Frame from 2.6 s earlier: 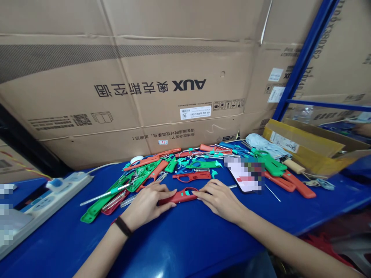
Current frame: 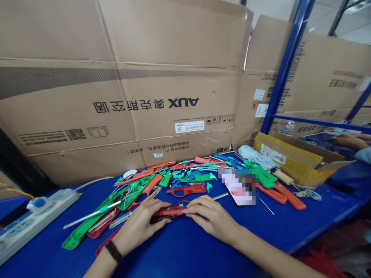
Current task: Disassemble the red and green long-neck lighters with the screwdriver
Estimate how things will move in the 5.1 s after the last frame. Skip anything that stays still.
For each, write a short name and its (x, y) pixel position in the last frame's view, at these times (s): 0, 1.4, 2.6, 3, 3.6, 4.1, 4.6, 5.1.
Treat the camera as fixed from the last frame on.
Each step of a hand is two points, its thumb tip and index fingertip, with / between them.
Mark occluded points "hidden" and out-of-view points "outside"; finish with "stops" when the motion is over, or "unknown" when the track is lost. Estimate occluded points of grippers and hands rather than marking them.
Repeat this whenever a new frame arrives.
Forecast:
right hand: (191, 214)/(184, 212) (201, 208)/(194, 204) (199, 207)/(193, 206) (196, 204)/(190, 203) (192, 204)/(190, 205) (189, 206)/(188, 204) (190, 209)/(188, 207) (189, 206)/(187, 203)

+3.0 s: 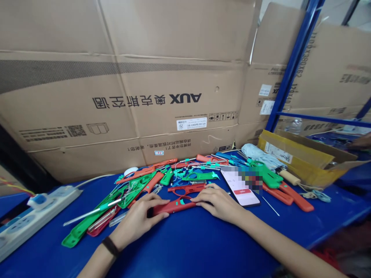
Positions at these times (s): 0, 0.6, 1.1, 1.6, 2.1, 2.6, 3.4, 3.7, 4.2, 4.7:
right hand: (198, 202)/(192, 201) (194, 202)/(192, 203) (191, 204)/(190, 202) (192, 208)/(190, 205) (190, 204)/(189, 201) (193, 204)/(191, 201) (194, 207)/(192, 204) (194, 211)/(192, 208) (194, 210)/(192, 207) (195, 207)/(190, 206)

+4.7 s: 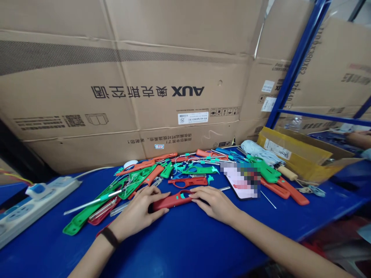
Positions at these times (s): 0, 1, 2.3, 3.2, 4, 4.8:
red long-neck lighter: (182, 198) (182, 197) (183, 197) (182, 198) (185, 198) (183, 178)
left hand: (167, 209)/(172, 193) (166, 209)/(170, 191) (168, 210)/(173, 193) (167, 207)/(170, 197) (169, 206)/(173, 201) (174, 199)/(173, 202)
right hand: (195, 201)/(190, 200) (197, 199)/(191, 198) (197, 199)/(189, 198) (195, 199)/(189, 199) (195, 201)/(190, 197) (189, 168)/(187, 167)

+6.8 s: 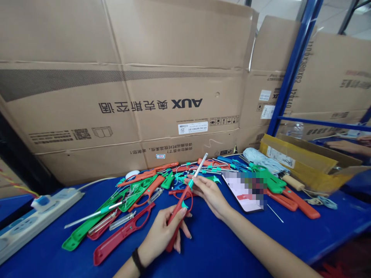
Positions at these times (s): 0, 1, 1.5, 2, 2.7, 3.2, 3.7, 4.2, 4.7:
red long-neck lighter: (184, 199) (180, 198) (183, 196) (180, 186) (171, 184) (179, 185) (185, 200) (176, 224) (175, 223)
left hand: (188, 208)/(191, 215) (190, 209)/(192, 219) (187, 209)/(194, 221) (186, 204)/(192, 218) (184, 208)/(194, 221) (186, 209)/(190, 217) (179, 217)/(166, 227) (182, 240)/(170, 226) (183, 184)/(183, 185)
right hand: (193, 179)/(186, 178) (188, 187)/(181, 184) (189, 186)/(180, 185) (186, 185)/(179, 184) (186, 188)/(180, 193) (188, 185)/(185, 191) unknown

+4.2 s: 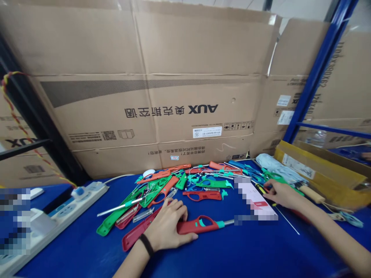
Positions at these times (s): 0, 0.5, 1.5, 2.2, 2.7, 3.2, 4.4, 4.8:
red long-neck lighter: (202, 225) (202, 224) (202, 224) (202, 224) (190, 223) (195, 218) (183, 224) (183, 224)
black and yellow screwdriver: (263, 191) (267, 190) (215, 179) (197, 209) (194, 200) (199, 184) (165, 196) (161, 201)
left hand: (197, 238)/(185, 224) (196, 185)/(196, 186) (187, 212)/(188, 213) (171, 207)/(171, 209) (171, 215)/(171, 219) (174, 229)/(175, 217) (174, 229)/(174, 219) (173, 228)/(173, 220)
right hand: (264, 193)/(262, 189) (267, 195)/(270, 193) (212, 184)/(209, 176) (196, 217)/(193, 214) (187, 202)/(184, 198) (190, 185)/(193, 178) (165, 178)/(163, 187) (161, 187)/(158, 196)

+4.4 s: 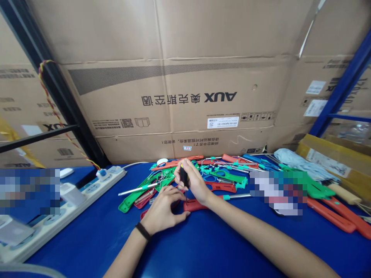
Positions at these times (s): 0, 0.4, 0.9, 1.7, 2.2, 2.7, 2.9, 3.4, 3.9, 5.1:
red long-neck lighter: (204, 204) (204, 204) (205, 204) (199, 206) (194, 205) (209, 204) (210, 205) (209, 206) (210, 204) (215, 209)
black and yellow screwdriver: (184, 178) (180, 182) (187, 174) (178, 176) (184, 180) (181, 184) (180, 182) (176, 187) (180, 179) (180, 188)
right hand: (183, 162)/(180, 171) (180, 169)/(176, 178) (178, 169)/(179, 172) (175, 174)/(171, 175) (173, 182)/(175, 176) (168, 189)/(175, 181) (178, 187)/(173, 180) (174, 194)/(170, 188) (171, 182)/(179, 177) (163, 183)/(179, 173)

